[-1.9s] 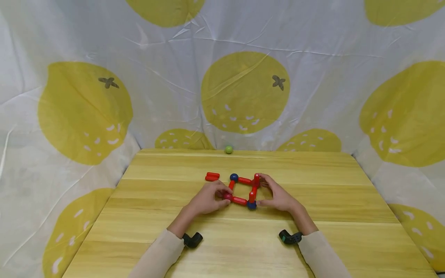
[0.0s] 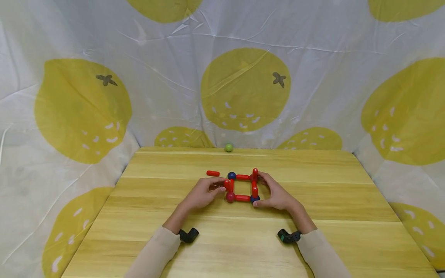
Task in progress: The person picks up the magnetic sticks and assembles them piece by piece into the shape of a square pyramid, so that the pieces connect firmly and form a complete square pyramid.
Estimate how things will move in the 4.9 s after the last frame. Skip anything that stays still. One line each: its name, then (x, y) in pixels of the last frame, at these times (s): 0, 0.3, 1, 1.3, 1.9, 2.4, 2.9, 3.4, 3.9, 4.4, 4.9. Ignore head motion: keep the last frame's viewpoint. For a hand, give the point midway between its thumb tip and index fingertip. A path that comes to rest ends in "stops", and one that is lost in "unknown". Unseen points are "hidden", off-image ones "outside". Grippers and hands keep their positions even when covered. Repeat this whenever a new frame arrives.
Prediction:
red magnetic stick: (228, 187) (230, 189) (236, 190) (245, 195) (251, 191) (254, 187) (252, 185) stops
red magnetic stick: (213, 173) (213, 173) (213, 173) (213, 173) (213, 173) (213, 173) (212, 173) (224, 180) (229, 183) stops
left hand: (222, 186) (226, 189) (226, 189) (224, 189) (226, 196) (213, 177) (210, 175) (220, 180) (224, 184) stops

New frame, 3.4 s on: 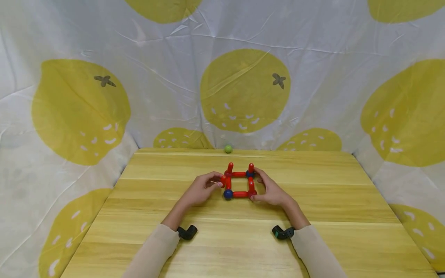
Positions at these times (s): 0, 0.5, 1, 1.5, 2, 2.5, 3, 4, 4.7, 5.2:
red magnetic stick: (223, 181) (228, 185) (228, 186) (230, 185) stops
left hand: (219, 182) (223, 186) (222, 187) (225, 186) (228, 185) (228, 185) (224, 178) (230, 181) (221, 157) (225, 152)

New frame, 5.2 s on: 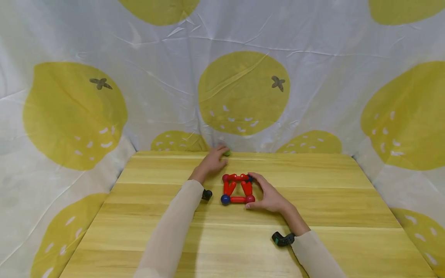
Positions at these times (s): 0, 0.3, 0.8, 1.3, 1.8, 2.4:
green magnetic ball: (227, 152) (227, 154) (223, 163) (234, 172) (239, 178) (239, 179)
left hand: (224, 155) (224, 157) (221, 162) (232, 172) (238, 178) (237, 180)

